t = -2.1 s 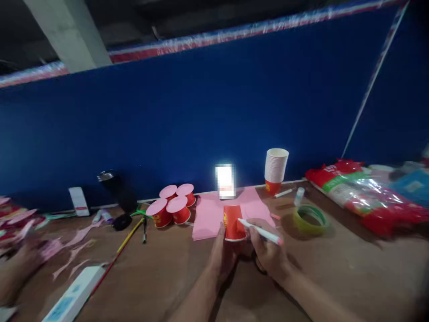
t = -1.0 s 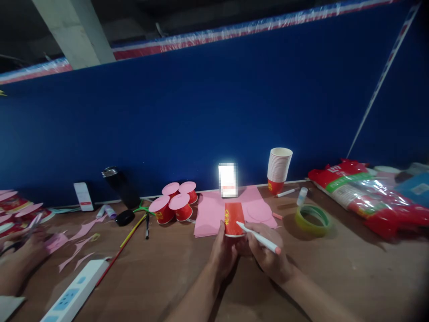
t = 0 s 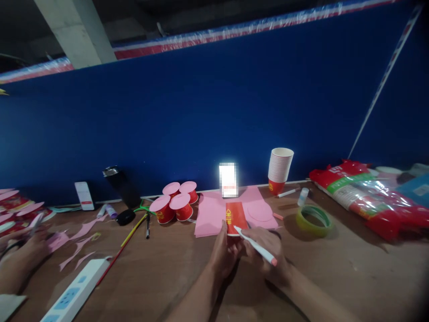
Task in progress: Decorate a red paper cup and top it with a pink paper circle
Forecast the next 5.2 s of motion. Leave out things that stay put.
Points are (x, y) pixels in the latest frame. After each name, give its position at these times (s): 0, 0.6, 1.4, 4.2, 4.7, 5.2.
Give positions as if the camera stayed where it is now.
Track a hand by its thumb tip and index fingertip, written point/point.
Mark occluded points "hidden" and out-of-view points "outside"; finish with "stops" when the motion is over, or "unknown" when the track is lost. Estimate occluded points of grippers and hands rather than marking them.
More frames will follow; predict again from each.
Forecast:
white marker with pink end: (256, 246) (261, 233) (258, 237) (261, 233) stops
right hand: (251, 244)/(240, 238) (254, 230)/(247, 223) (251, 234)/(243, 227) (254, 230)/(247, 226) stops

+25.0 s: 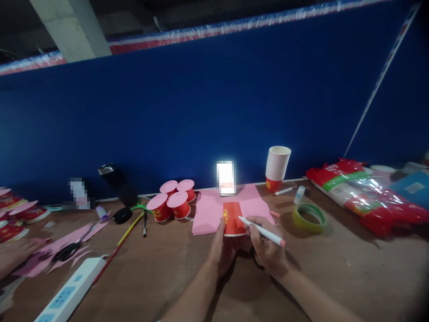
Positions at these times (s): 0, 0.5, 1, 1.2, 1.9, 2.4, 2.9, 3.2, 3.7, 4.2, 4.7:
white marker with pink end: (262, 231) (263, 229) (259, 235) (258, 234) (258, 235) (259, 234) (259, 233) (258, 234) (257, 241) (257, 236) (257, 236)
right hand: (252, 225)/(247, 222) (253, 223)/(248, 222) (249, 229)/(244, 228) (249, 228)/(243, 226) (248, 229)/(242, 227) (249, 227)/(244, 226) (249, 227)/(243, 225) (248, 228)/(243, 227) (245, 235)/(240, 234) (248, 230)/(242, 228) (248, 230)/(243, 229)

